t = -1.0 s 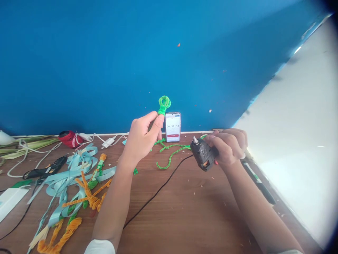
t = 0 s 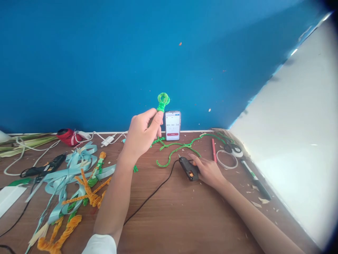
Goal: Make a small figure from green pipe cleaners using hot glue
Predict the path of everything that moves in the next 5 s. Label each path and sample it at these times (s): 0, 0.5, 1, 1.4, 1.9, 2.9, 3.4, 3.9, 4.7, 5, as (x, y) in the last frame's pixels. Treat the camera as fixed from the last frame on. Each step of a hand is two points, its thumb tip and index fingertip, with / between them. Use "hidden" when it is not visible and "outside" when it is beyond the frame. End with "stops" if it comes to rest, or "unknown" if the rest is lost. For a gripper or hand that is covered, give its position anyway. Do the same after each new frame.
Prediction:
green looped pipe cleaner figure: (162, 107) (163, 108) (164, 109) (170, 112) (175, 123) (171, 122) (173, 122) (176, 120) (178, 121) (180, 123)
black hot glue gun: (190, 169) (193, 183) (190, 172) (190, 172) (194, 173) stops
long twisted green pipe cleaner: (178, 149) (178, 149) (178, 149) (178, 149) (178, 149) (204, 110) (212, 103) (213, 103) (205, 100) (201, 107)
left hand: (164, 113)/(163, 127) (165, 114)/(163, 128) (166, 115)/(165, 129) (170, 119)/(168, 133) (174, 129)/(168, 141) (169, 128)/(166, 139) (171, 126)/(170, 131) (174, 124)/(172, 133) (176, 127)/(175, 133) (177, 128)/(176, 133)
right hand: (199, 168)/(189, 156) (208, 185)/(195, 175) (204, 181)/(193, 163) (205, 178)/(194, 165) (195, 146)/(190, 146) (209, 118)/(206, 120) (213, 112)/(214, 103) (209, 111)/(214, 102) (207, 112)/(206, 102) (204, 115)/(206, 103)

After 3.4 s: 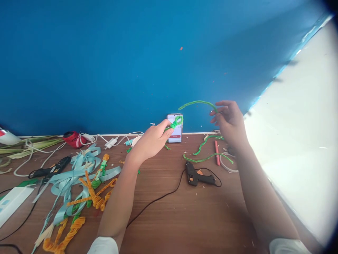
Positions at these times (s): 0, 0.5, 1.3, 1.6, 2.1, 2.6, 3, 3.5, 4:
green looped pipe cleaner figure: (175, 124) (178, 122) (180, 124) (182, 126) (179, 123) (182, 125) (180, 123) (179, 122) (183, 124)
long twisted green pipe cleaner: (213, 107) (214, 107) (206, 104) (202, 111) (193, 124) (188, 130) (190, 132) (186, 132) (186, 136)
left hand: (173, 129)/(172, 134) (176, 127)/(174, 135) (178, 129)/(177, 135) (179, 130)/(178, 135) (184, 125)/(184, 123) (188, 127)/(184, 138) (191, 126)/(185, 140) (187, 125)/(180, 138) (189, 127)/(183, 138)
right hand: (216, 114)/(216, 105) (211, 114)/(216, 104) (209, 115)/(208, 104) (206, 118)/(208, 106) (195, 127)/(195, 127) (189, 131)/(191, 131) (193, 130)/(194, 130) (189, 132)/(188, 133) (188, 132)/(189, 143)

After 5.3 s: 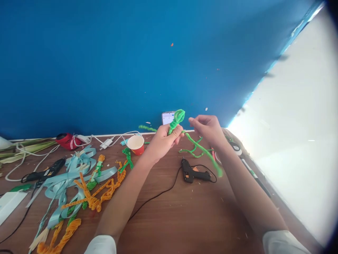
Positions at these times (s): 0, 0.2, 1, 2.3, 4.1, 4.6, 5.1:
green looped pipe cleaner figure: (175, 122) (175, 122) (176, 123) (171, 119) (162, 117) (156, 115) (160, 117)
long twisted green pipe cleaner: (186, 134) (182, 133) (181, 134) (194, 112) (180, 196) (187, 243) (186, 213)
left hand: (185, 125)/(178, 139) (181, 124)/(176, 139) (182, 126)/(181, 130) (172, 125)/(174, 123) (165, 123)/(167, 121) (161, 122)/(163, 118) (164, 121)/(167, 119)
right hand: (190, 120)/(191, 126) (190, 124)/(184, 121) (181, 133)/(182, 137) (199, 114)/(200, 112) (176, 137)/(171, 136) (184, 233)/(177, 229) unknown

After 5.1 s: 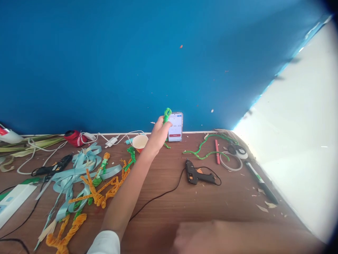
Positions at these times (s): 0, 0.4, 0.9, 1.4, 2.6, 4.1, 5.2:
green looped pipe cleaner figure: (166, 117) (173, 116) (178, 119) (182, 120) (180, 128) (179, 121) (182, 121)
long twisted green pipe cleaner: (194, 214) (198, 173) (186, 123) (198, 157) (190, 128) (186, 125) (189, 122)
left hand: (170, 122)/(173, 120) (175, 122)/(178, 123) (178, 122)/(179, 132) (181, 122)/(183, 133) (177, 124)/(171, 139) (177, 120)/(177, 131) (179, 116)/(180, 133)

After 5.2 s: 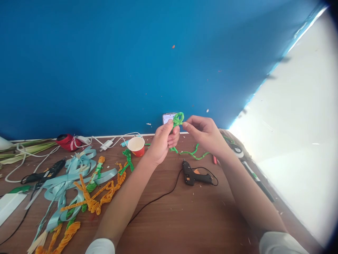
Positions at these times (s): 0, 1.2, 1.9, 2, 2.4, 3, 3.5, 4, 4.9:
green looped pipe cleaner figure: (176, 122) (182, 136) (174, 123) (174, 123) (174, 125) (183, 139) (177, 127) (177, 125) (180, 127)
long twisted green pipe cleaner: (182, 123) (183, 130) (178, 126) (178, 125) (180, 126) (183, 136) (182, 127) (183, 125) (185, 124)
left hand: (173, 117)/(175, 135) (181, 133)/(169, 142) (171, 117)/(169, 134) (171, 117)/(170, 134) (173, 120)/(167, 137) (182, 136)/(169, 144) (175, 125)/(171, 139) (175, 120)/(174, 136) (176, 124)/(178, 128)
right hand: (183, 123)/(188, 132) (186, 126)/(187, 132) (179, 129)/(184, 138) (179, 128)/(185, 139) (181, 127)/(189, 137) (183, 130)/(186, 136) (185, 125)/(187, 133) (184, 127)/(187, 134) (184, 128)/(183, 129)

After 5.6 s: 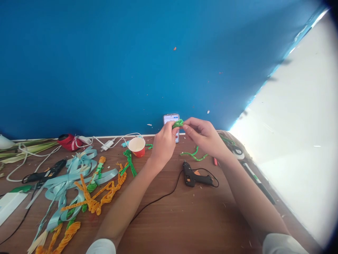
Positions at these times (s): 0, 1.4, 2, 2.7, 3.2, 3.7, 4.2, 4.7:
green looped pipe cleaner figure: (177, 124) (177, 123) (183, 138) (174, 132) (178, 127) (174, 125) (180, 132) (182, 139)
long twisted green pipe cleaner: (182, 124) (182, 125) (187, 135) (184, 131) (181, 127) (183, 124) (188, 126) (187, 133)
left hand: (177, 128)/(178, 125) (178, 123)/(179, 127) (184, 139)/(186, 140) (179, 132)/(180, 134) (178, 126)/(180, 129) (174, 125)/(175, 128) (180, 130)/(181, 137) (190, 138)/(183, 145)
right hand: (183, 126)/(183, 134) (185, 127)/(185, 135) (184, 129)/(188, 133) (180, 132)/(181, 134) (181, 127)/(184, 125) (187, 123)/(191, 122) (190, 119)/(190, 119) (187, 125)/(187, 124)

